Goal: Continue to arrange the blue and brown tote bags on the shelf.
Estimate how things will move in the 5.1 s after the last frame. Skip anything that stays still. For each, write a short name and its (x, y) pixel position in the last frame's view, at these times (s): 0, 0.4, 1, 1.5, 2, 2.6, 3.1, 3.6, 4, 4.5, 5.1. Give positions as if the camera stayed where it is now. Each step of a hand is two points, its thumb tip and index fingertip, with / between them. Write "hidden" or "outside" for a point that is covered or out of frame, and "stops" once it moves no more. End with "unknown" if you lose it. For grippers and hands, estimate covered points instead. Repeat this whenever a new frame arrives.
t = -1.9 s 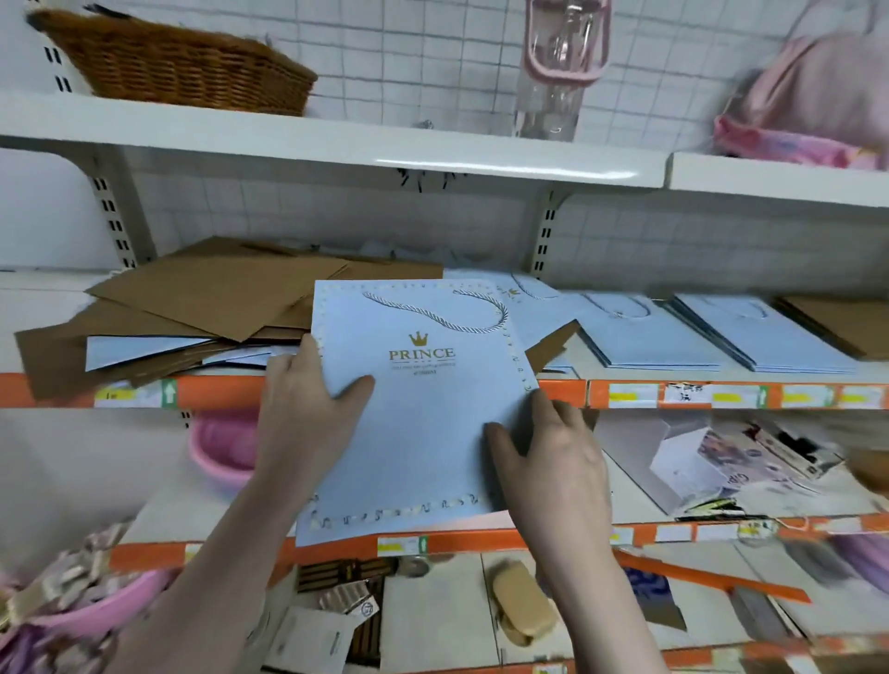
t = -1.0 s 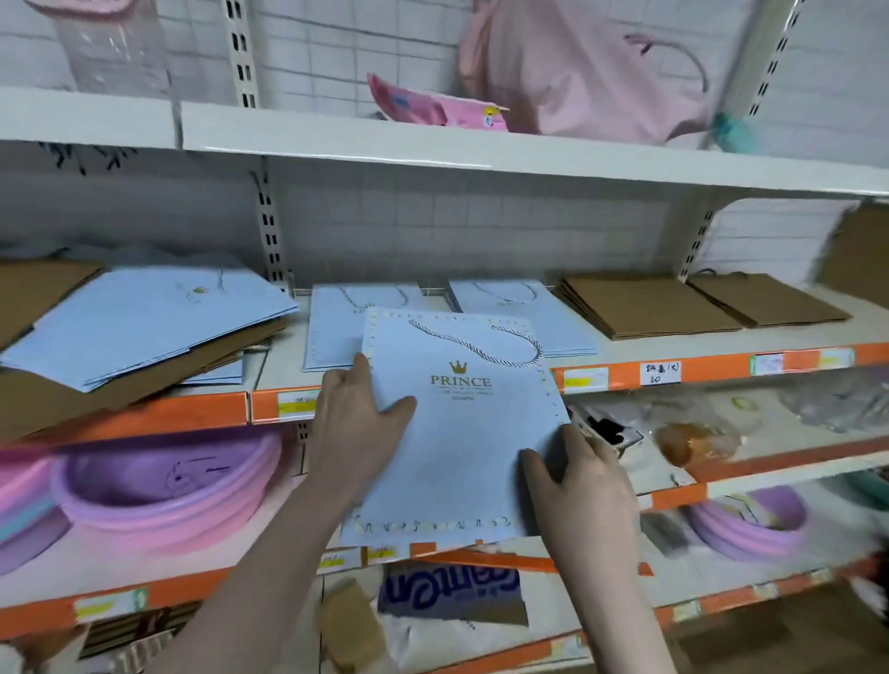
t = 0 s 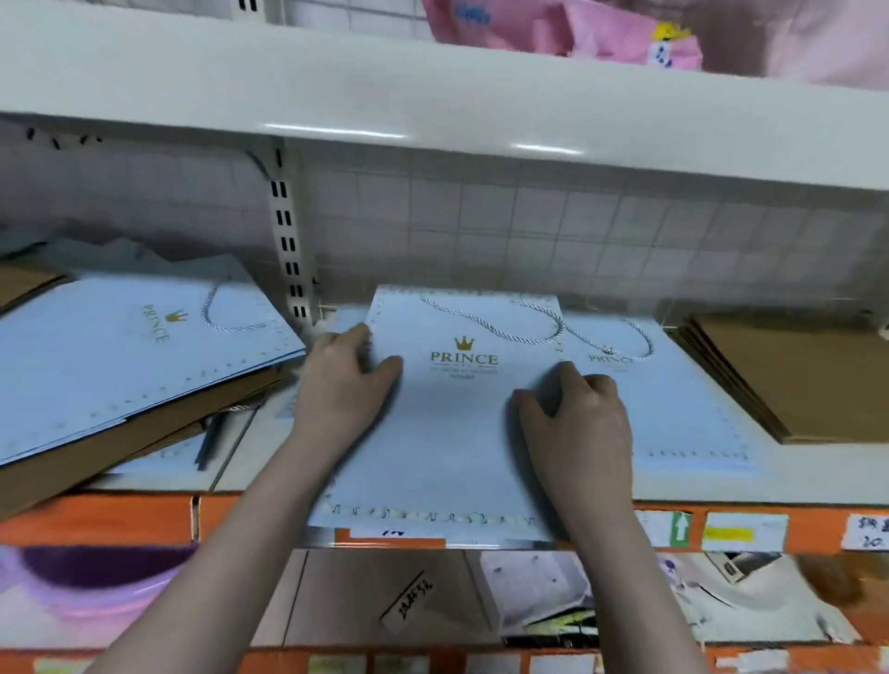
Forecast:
light blue PRINCE paper bag: (458, 410) (465, 398) (396, 400) (409, 354) (430, 375) (410, 455) (366, 481) (383, 485) (399, 425) (390, 402) (396, 381)
left hand: (393, 352)/(363, 364) (407, 343)/(372, 351) (310, 340)/(263, 339) (337, 305)/(301, 300) (369, 321)/(337, 313) (364, 420)/(341, 405) (299, 447)/(274, 419) (307, 443)/(287, 423) (342, 404)/(322, 402) (346, 387)/(312, 402) (347, 390)/(292, 365)
right hand: (529, 385)/(553, 394) (532, 377)/(558, 382) (475, 370)/(501, 320) (480, 320)/(499, 286) (499, 328)/(515, 305) (484, 367)/(463, 375) (436, 400)/(416, 405) (462, 379)/(435, 412) (475, 343)/(472, 380) (472, 368)/(471, 368) (472, 351)/(479, 351)

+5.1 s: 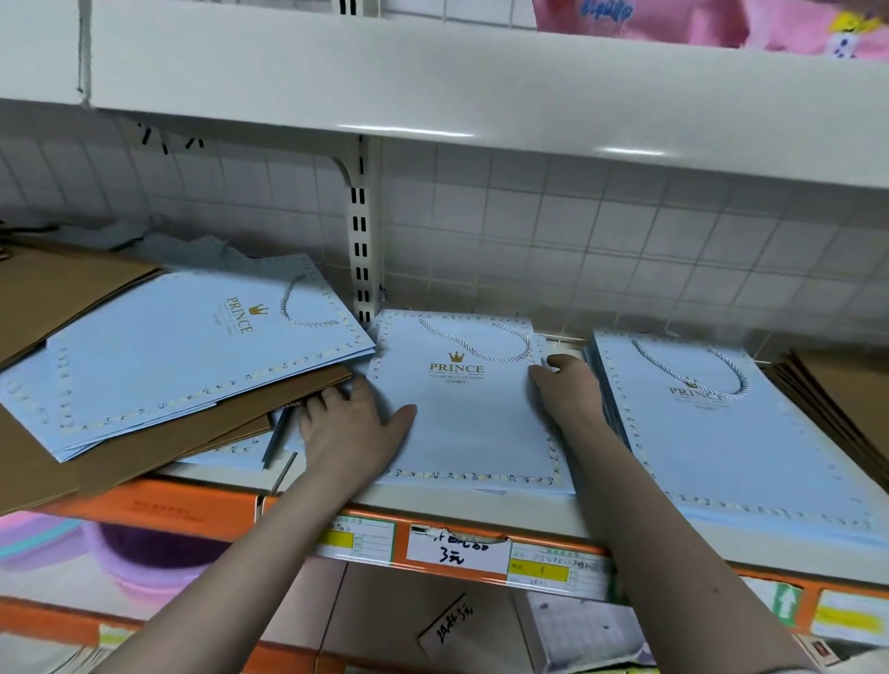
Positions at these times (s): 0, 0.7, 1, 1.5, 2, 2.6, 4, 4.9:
light blue PRINCE paper bag: (458, 396) (470, 394) (471, 392) (474, 388) (480, 382) (465, 370) stops
left hand: (410, 401)/(356, 370) (423, 401)/(399, 385) (440, 411)/(410, 413) (431, 472)/(429, 396) (438, 462)/(429, 388) (405, 508)/(327, 493) outside outside
right hand: (540, 371)/(546, 372) (532, 388)/(536, 392) (527, 384)/(539, 393) (506, 479)/(517, 396) (526, 489)/(514, 401) (500, 471)/(520, 453) (65, 320)/(132, 286) outside

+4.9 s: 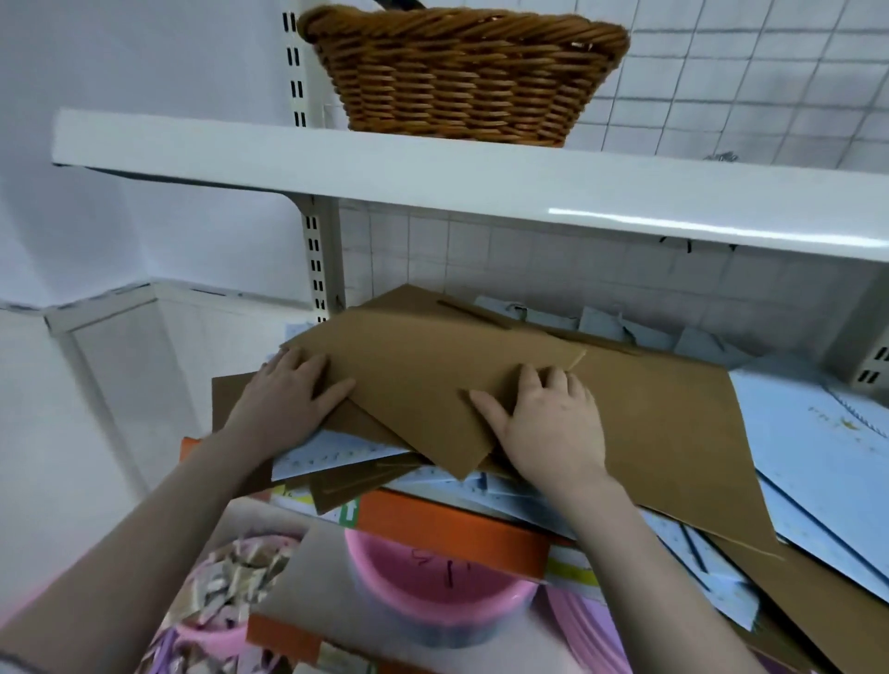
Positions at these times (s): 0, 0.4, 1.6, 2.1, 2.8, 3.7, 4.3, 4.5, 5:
smaller brown paper bag: (424, 375) (440, 379) (434, 377) (402, 362) (731, 573) outside outside outside outside
left hand: (350, 382)/(325, 360) (354, 368)/(323, 340) (350, 381)/(291, 360) (288, 386)/(261, 375) (577, 599)/(504, 542) outside outside outside outside
right hand: (473, 387)/(529, 364) (493, 396)/(536, 355) (518, 389)/(551, 375) (505, 385)/(558, 371) outside outside outside unknown

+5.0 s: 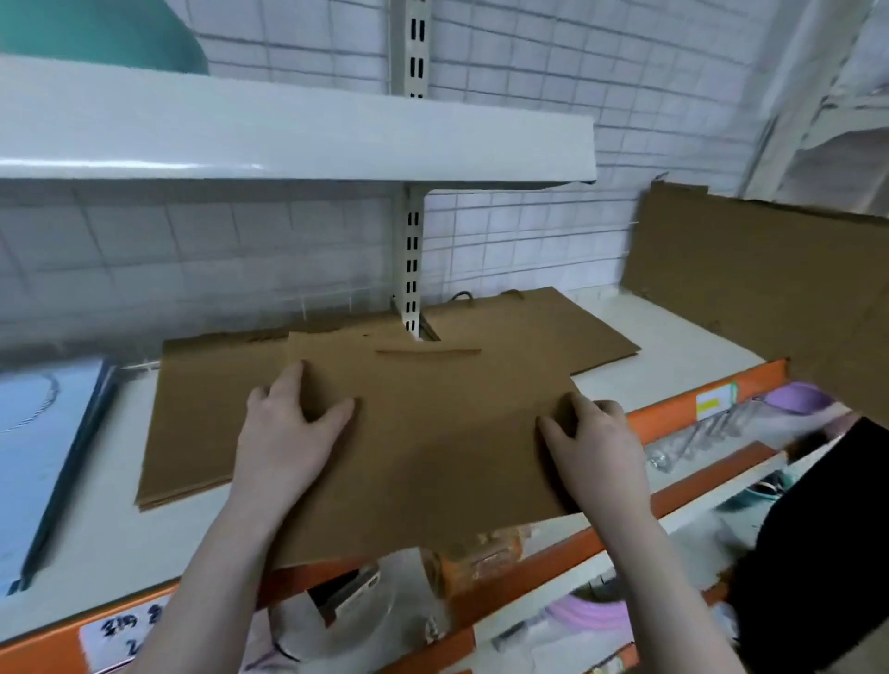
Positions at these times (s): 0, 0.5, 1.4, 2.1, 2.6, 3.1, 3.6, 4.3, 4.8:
smaller brown paper bag: (428, 438) (526, 369) (534, 335) stops
left hand: (350, 397)/(298, 357) (477, 352)/(435, 320) (476, 335)/(438, 320) (489, 329)/(449, 309) (361, 460)/(269, 448) unknown
right hand: (544, 410)/(565, 401) (602, 342)/(611, 339) (577, 313)/(582, 315) (564, 314)/(567, 291) (476, 439)/(483, 395) outside/(20, 653) outside unknown

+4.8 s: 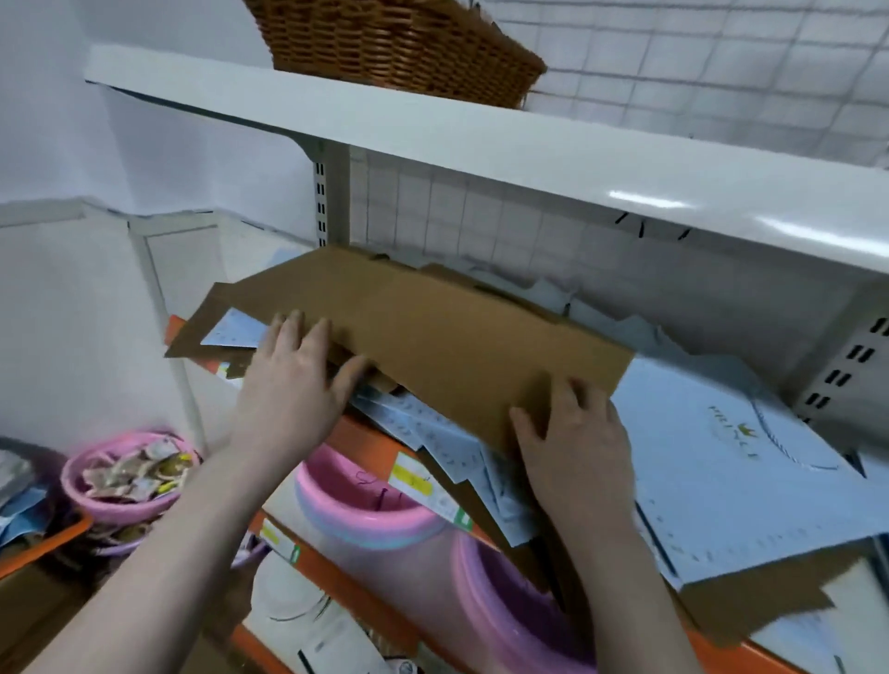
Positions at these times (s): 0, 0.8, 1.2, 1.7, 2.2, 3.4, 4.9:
larger brown paper bag: (465, 354) (479, 367) (468, 347) (382, 349) (342, 384) outside outside
left hand: (362, 357)/(319, 319) (425, 309)/(382, 286) (390, 285)/(368, 265) (296, 290)/(278, 272) (240, 313)/(224, 286) outside outside
right hand: (516, 400)/(558, 368) (513, 377)/(562, 388) (537, 381)/(628, 381) (464, 385)/(526, 367) (407, 420)/(489, 405) unknown

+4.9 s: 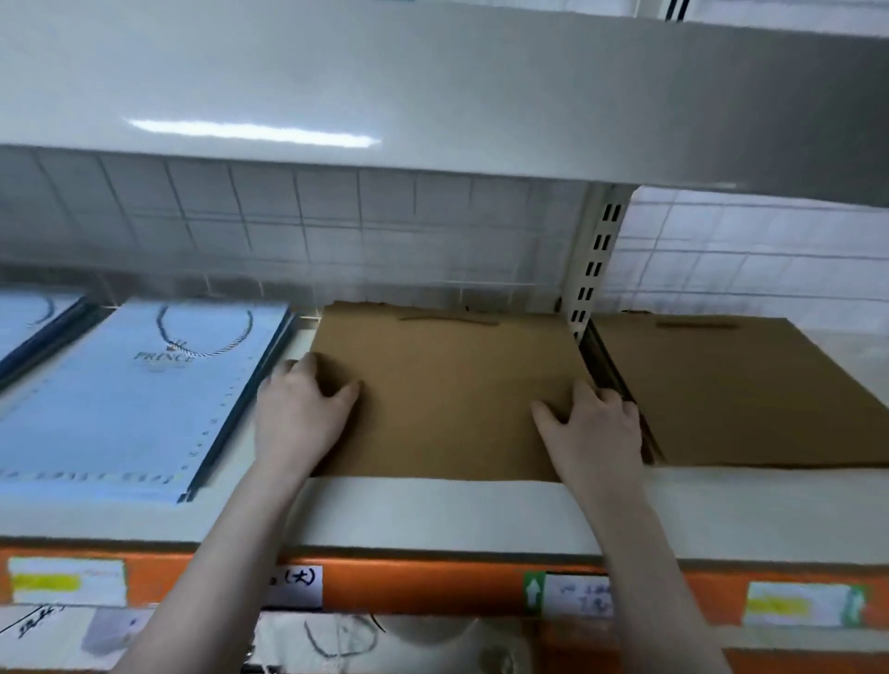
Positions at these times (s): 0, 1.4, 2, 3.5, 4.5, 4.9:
larger brown paper bag: (447, 396) (442, 360) stops
left hand: (355, 378)/(319, 367) (286, 401)/(225, 362) outside outside outside outside
right hand: (537, 395)/(574, 381) (421, 432)/(460, 388) outside outside outside outside

